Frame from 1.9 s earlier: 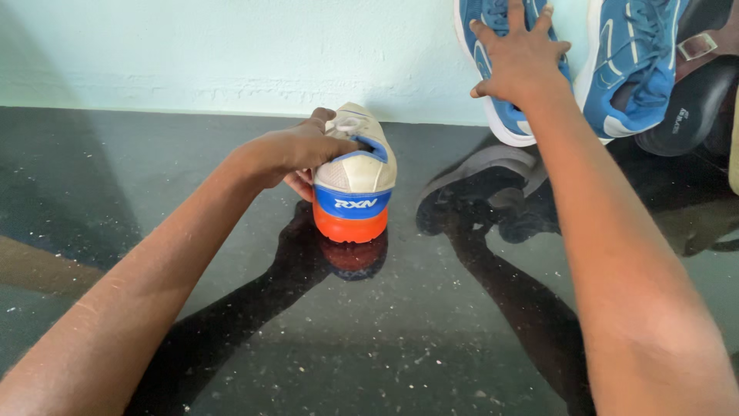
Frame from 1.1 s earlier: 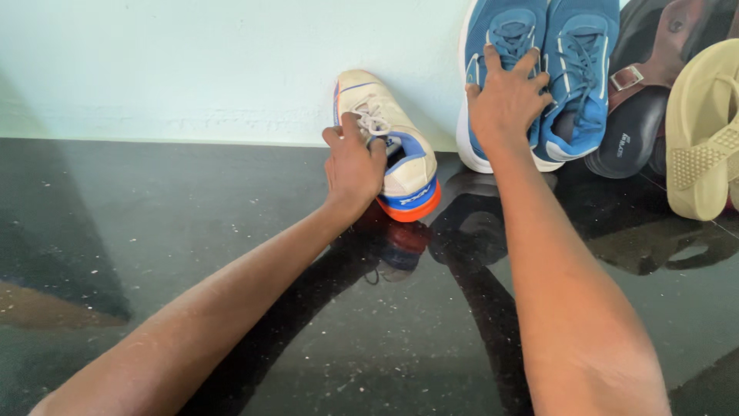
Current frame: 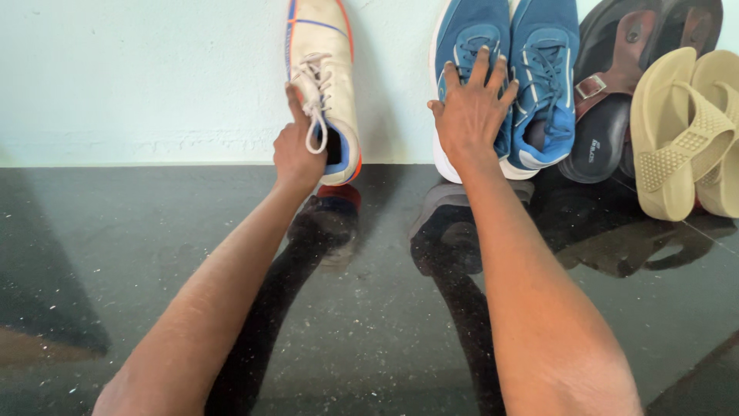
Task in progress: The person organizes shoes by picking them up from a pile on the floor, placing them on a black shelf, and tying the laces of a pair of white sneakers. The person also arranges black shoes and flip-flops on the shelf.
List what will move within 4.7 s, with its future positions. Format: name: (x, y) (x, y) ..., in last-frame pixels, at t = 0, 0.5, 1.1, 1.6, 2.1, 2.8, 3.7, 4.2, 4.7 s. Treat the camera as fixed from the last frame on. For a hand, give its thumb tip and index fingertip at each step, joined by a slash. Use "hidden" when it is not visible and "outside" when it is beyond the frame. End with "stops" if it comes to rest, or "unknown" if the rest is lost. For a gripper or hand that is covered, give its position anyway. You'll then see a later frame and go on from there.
white sneaker with orange sole: (322, 87) (341, 84) (332, 88) (334, 88) (336, 84) (363, 91) (363, 91) hidden hidden
blue sneaker with white sole: (471, 83) (484, 96) stops
left hand: (320, 131)/(283, 83) (339, 137)/(298, 80) (330, 150)/(300, 88) (327, 153)/(305, 89) (353, 160)/(304, 72) (364, 157)/(344, 63) outside outside outside
right hand: (430, 105)/(450, 65) (386, 117)/(387, 80) (358, 134)/(372, 101) (358, 136)/(373, 95) (362, 128)/(382, 69) (440, 207)/(451, 126) outside outside outside

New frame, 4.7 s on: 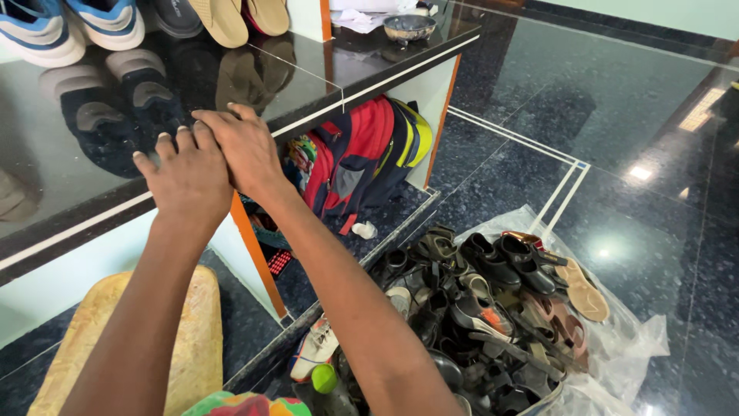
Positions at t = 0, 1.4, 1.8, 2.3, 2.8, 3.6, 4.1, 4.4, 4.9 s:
white sneaker with orange sole: (315, 349) (315, 349) (332, 330) (340, 318) (414, 259) (440, 244) (468, 242) (504, 259) (524, 267)
left hand: (218, 165)/(194, 124) (316, 199)/(300, 167) (336, 277)/(328, 257) (343, 281)/(339, 267) (389, 273)/(387, 259) (432, 239)/(420, 236) (463, 242)/(455, 232) (492, 239)/(502, 242) (544, 257)/(527, 240)
right hand: (208, 144)/(196, 110) (335, 240)/(345, 225) (342, 327)/(339, 313) (371, 294)/(369, 287) (435, 285)/(443, 274) (478, 274)/(472, 285) (473, 276)/(497, 262) (517, 252)/(546, 242) (578, 247)/(560, 252)

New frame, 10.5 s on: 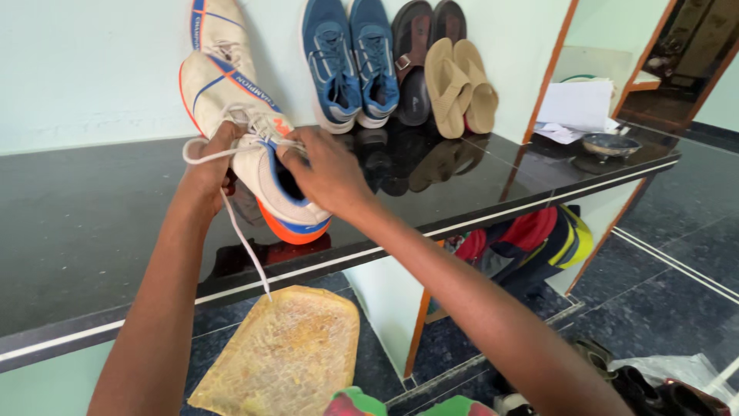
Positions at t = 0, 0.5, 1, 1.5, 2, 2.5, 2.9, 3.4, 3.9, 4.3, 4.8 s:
white sneaker with orange sole: (254, 144) (189, 131) (209, 141) (203, 144) (184, 102) (179, 105) (183, 157) (201, 211) (200, 221) (188, 221) (188, 222)
left hand: (237, 128)/(242, 147) (156, 117)/(160, 108) (149, 108)/(162, 100) (106, 45)/(130, 66) (162, 102)/(129, 87) (176, 127)/(115, 110) (159, 139)/(150, 159) (103, 203)/(89, 207) (87, 80)/(113, 102) (153, 82)/(166, 86) (147, 68)/(156, 77)
right hand: (283, 152)/(294, 136) (242, 91)/(263, 84) (132, 51)/(182, 15) (119, 38)/(148, 13) (153, 13)/outside (195, 92)/(219, 64) (189, 120)/(187, 128) (224, 171)/(243, 180) (213, 76)/(204, 74) (182, 63)/(159, 53) (109, 32)/(83, 18)

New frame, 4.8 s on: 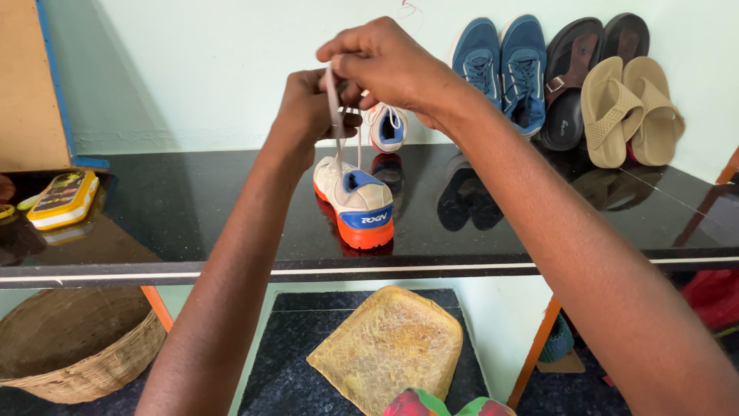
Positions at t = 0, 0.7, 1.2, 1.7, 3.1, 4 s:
left hand: (351, 85)/(354, 91) (332, 87)/(342, 93) (328, 89)/(338, 94) (331, 89)/(336, 98) (324, 174)/(323, 164) (322, 171)/(320, 174)
right hand: (339, 61)/(325, 53) (365, 98)/(364, 99) (354, 117)/(343, 110) (370, 138)/(346, 86) (369, 169)/(371, 168) (378, 163)/(365, 160)

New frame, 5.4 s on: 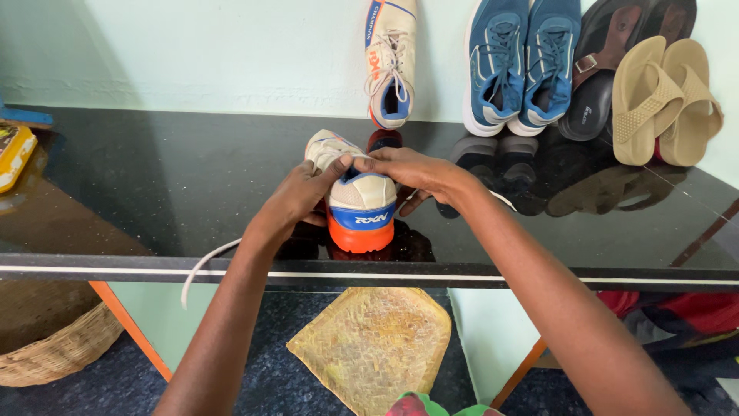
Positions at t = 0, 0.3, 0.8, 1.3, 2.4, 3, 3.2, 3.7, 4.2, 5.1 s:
white sneaker with orange sole: (390, 60) (390, 60) (390, 60) (390, 60) (390, 60) (390, 60) (390, 60) (391, 49) (405, 49) (408, 60)
white sneaker with orange sole: (351, 191) (368, 145) (448, 69) (458, 63) (455, 61) (448, 57) (443, 56) (450, 55) stops
left hand: (343, 155)/(332, 178) (376, 161)/(345, 153) (444, 112)/(424, 83) (446, 108)/(436, 81) (436, 116)/(428, 97) (440, 107)/(426, 93) (409, 87)/(404, 69) (387, 106)/(377, 68) (391, 104)/(384, 63) (433, 52)/(417, 25)
right hand: (356, 161)/(365, 168) (389, 165)/(401, 128) (454, 112)/(476, 72) (453, 109)/(477, 78) (454, 115)/(473, 89) (456, 109)/(478, 85) (457, 110)/(476, 88) (455, 113)/(477, 86) (451, 122)/(468, 90) (463, 70)/(473, 65)

